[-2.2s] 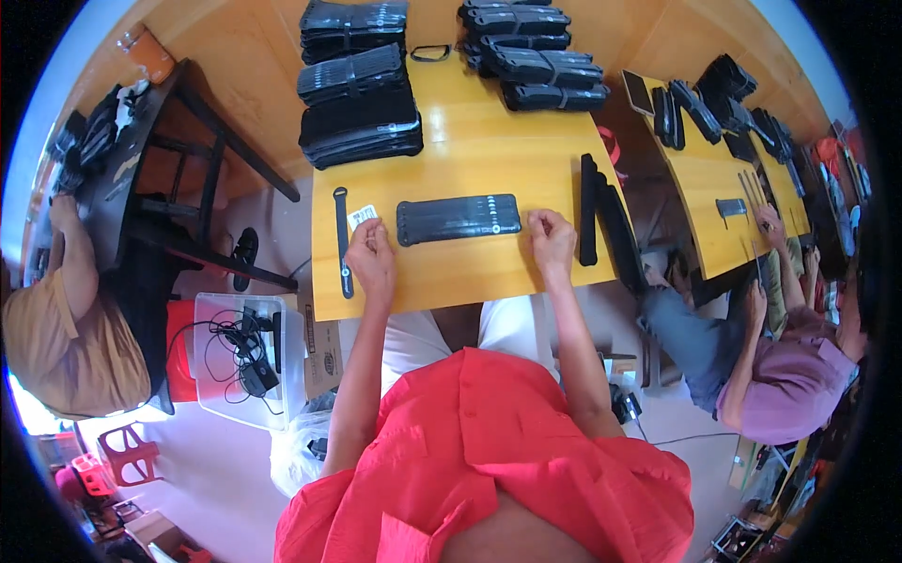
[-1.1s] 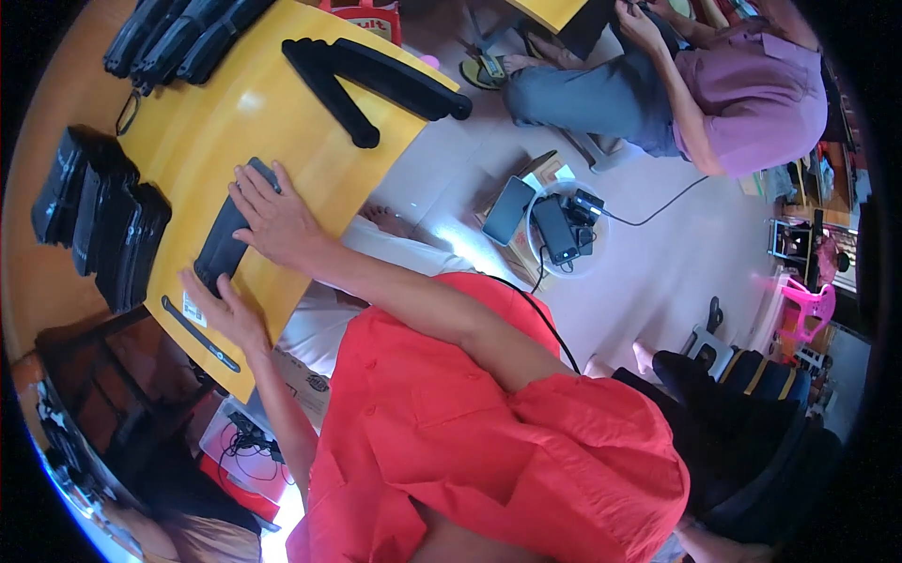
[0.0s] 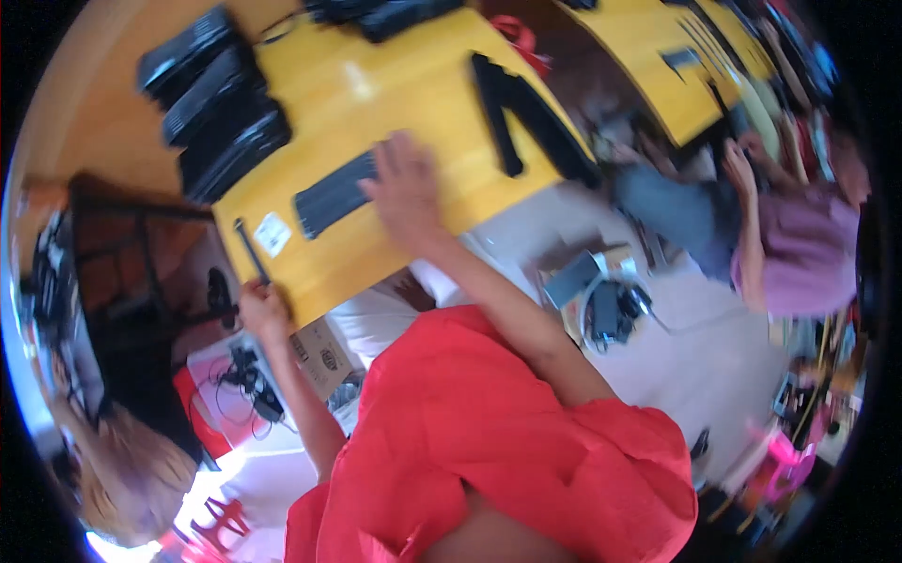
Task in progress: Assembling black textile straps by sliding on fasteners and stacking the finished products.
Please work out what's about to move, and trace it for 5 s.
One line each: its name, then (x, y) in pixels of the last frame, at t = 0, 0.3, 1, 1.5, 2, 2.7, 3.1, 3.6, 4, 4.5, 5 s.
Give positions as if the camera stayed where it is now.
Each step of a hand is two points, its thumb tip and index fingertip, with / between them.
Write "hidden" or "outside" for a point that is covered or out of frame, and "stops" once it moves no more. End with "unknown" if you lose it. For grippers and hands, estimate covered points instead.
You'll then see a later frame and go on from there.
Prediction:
single black strap: (257, 263) (266, 280) (285, 285) (353, 284) (365, 255) (373, 205) stops
left hand: (270, 286)/(257, 283) (284, 296)/(265, 294) (260, 302)/(262, 304) (302, 285)/(320, 271) (315, 273)/(318, 262) (320, 230)/(316, 228) stops
right hand: (365, 185)/(382, 149) (361, 220)/(355, 198) (335, 310)/(316, 301) (391, 274)/(372, 264) (416, 228)/(407, 220) (433, 168)/(434, 170) (431, 163)/(433, 165) stops

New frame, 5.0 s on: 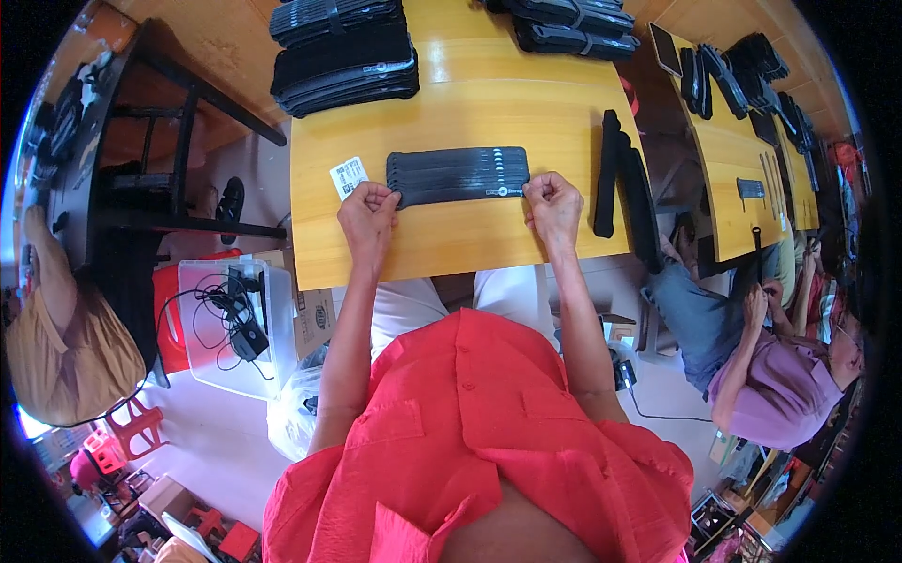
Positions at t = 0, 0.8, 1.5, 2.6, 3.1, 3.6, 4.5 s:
sheet of overlapped black straps: (457, 169) (457, 173) (462, 172) (447, 180) (445, 214) (456, 215) (446, 201)
left hand: (396, 192)/(389, 194) (402, 145)/(382, 159) (402, 147)/(385, 163) (355, 166)/(344, 188) (363, 193)/(381, 214) (379, 183)/(380, 208) (354, 157)/(361, 140)
right hand: (528, 184)/(530, 190) (519, 145)/(526, 142) (536, 141)/(531, 141) (543, 140)/(523, 156) (537, 148)/(534, 189) (552, 150)/(539, 185) (515, 90)/(515, 127)

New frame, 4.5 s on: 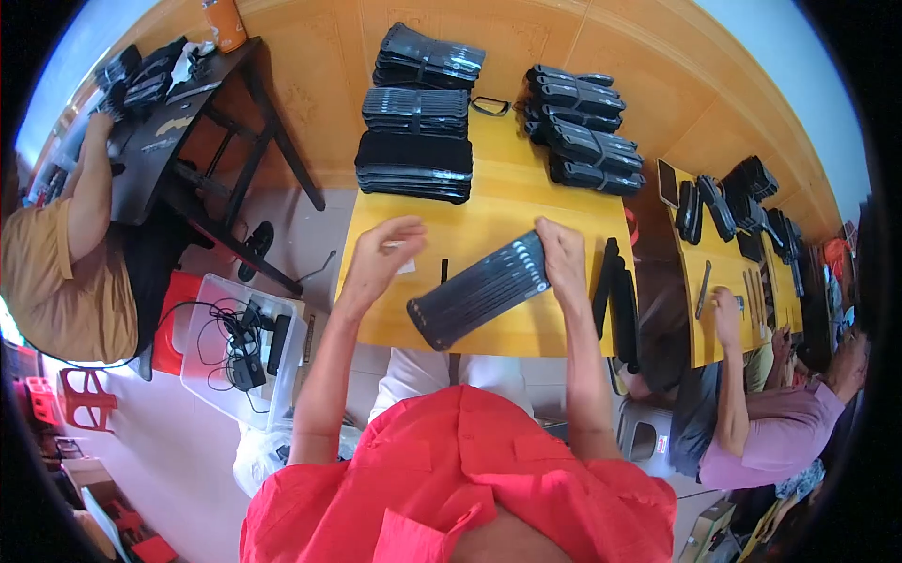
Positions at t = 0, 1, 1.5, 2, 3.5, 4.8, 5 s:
sheet of overlapped black straps: (482, 290) (430, 172) (419, 151) stops
narrow stack of black straps: (603, 286) (603, 286) (603, 286) (603, 286) (603, 286) (561, 288) (544, 305)
narrow stack of black straps: hidden hidden hidden hidden hidden (570, 292) (552, 312)
left hand: (424, 238)/(429, 227) (376, 161)/(375, 160) (366, 143)/(358, 139) (367, 134)/(354, 126) (408, 161)/(395, 126) (563, 299)/(558, 303) (536, 318)/(539, 318)
right hand: (549, 216)/(543, 243) (484, 176)/(492, 170) (463, 152)/(473, 141) (469, 150)/(484, 135) (552, 245)/(562, 232) (598, 322)/(621, 293) (605, 343)/(615, 308)

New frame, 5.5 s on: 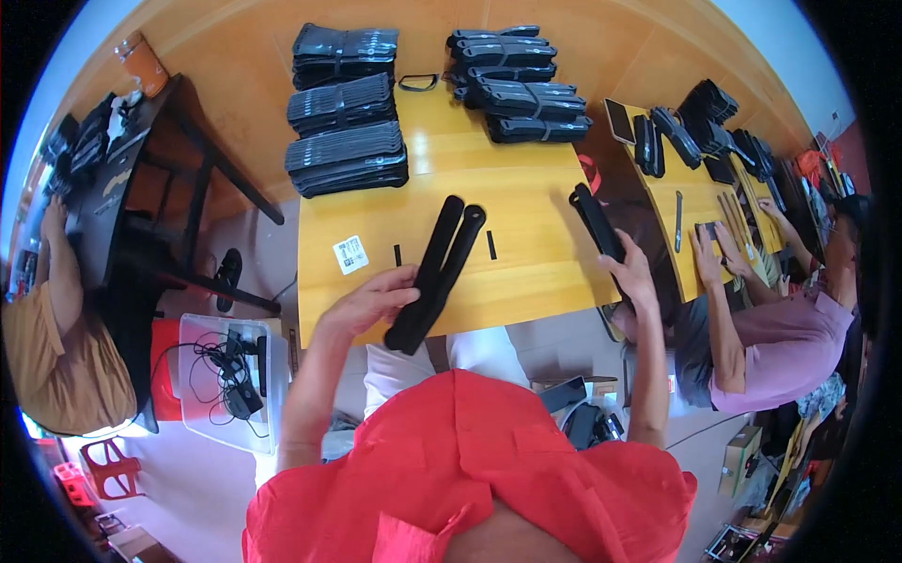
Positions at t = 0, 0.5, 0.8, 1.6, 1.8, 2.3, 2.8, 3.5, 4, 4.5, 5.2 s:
narrow stack of black straps: (427, 270) (444, 257) (454, 252) (449, 289) (455, 299) (461, 269) (251, 281) (383, 281) (421, 338) (409, 267) (400, 254)
narrow stack of black straps: (447, 277) (464, 256) (474, 246) (470, 287) (478, 297) (510, 290) (621, 280) (560, 244) (565, 250) stops
double stack of black straps: (602, 234) (575, 228) stops
left hand: (421, 293)/(432, 284) (449, 280)/(456, 262) (471, 274)/(473, 258) (464, 291)/(470, 275) (471, 305)/(478, 290) (473, 297)/(466, 284) (235, 267)/(249, 269) (375, 255)/(404, 249) (430, 309)/(441, 316) (445, 305)/(458, 301) (439, 285)/(447, 273)
right hand: (600, 258)/(612, 233) (539, 255)/(548, 229) (471, 292)/(476, 267) (476, 323)/(476, 302) (484, 335)/(483, 313) (527, 250)/(514, 256) (645, 230)/(644, 224) (550, 260)/(550, 240) (489, 296)/(475, 258) (444, 328)/(443, 322) (471, 312)/(466, 302)

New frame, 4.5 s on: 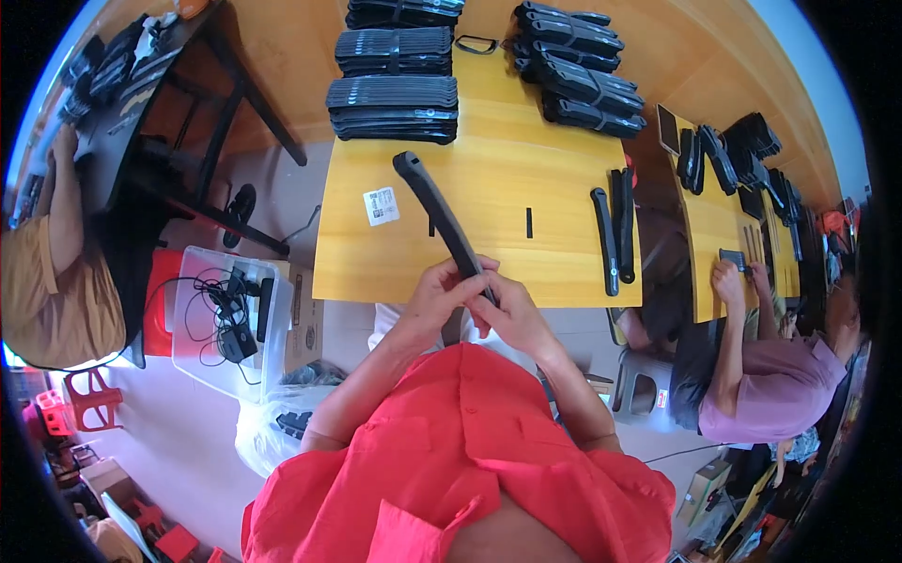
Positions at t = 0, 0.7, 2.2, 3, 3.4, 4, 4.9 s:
narrow stack of black straps: (448, 229) (444, 214) (439, 238) (455, 254) (459, 251) (479, 295) (355, 236)
single black strap: hidden hidden hidden (485, 283) (477, 292) (551, 205) (609, 192)
left hand: (477, 276)/(489, 274) (476, 254)/(484, 243) (477, 288)/(477, 263) (484, 319)/(488, 294) (473, 292)/(484, 299) (456, 343)/(454, 356) (371, 273)/(360, 252)
right hand: (471, 299)/(469, 293) (505, 288)/(503, 277) (494, 293)/(495, 287) (506, 268)/(505, 268) (488, 299)/(482, 283) (584, 159)/(575, 168) (633, 194)/(622, 189)

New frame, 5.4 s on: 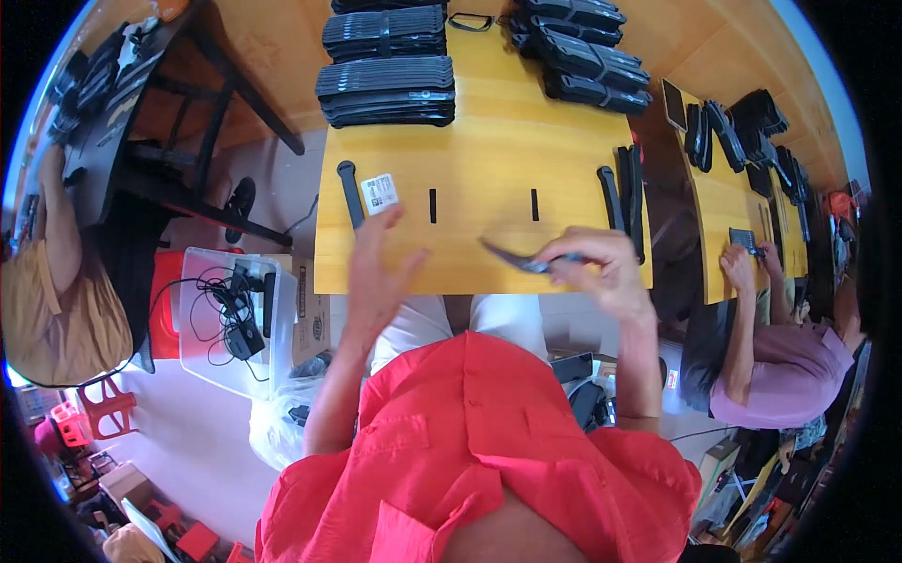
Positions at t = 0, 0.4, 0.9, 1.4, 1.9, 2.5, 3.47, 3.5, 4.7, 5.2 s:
narrow stack of black straps: (354, 207) (354, 207) (354, 207) (354, 207) (354, 207) (354, 207) (354, 207) (354, 207) (409, 204) (432, 196)
single black strap: (536, 263) (496, 247) (484, 184) stops
left hand: (423, 255)/(405, 215) (455, 254)/(455, 257) (440, 180)/(433, 179) (437, 177)/(431, 176) (436, 177)/(431, 177) (429, 176)/(423, 167) (468, 224)/(452, 177) (469, 224)/(452, 177) (439, 248)/(450, 237) (482, 255)/(476, 230)
right hand: (561, 261)/(546, 252) (550, 240)/(545, 225) (539, 184)/(540, 188) (538, 184)/(538, 184) (538, 184)/(538, 186) (537, 183)/(543, 183) (496, 214)/(515, 181) (502, 213)/(521, 181) (472, 281)/(470, 250) (512, 280)/(508, 269)

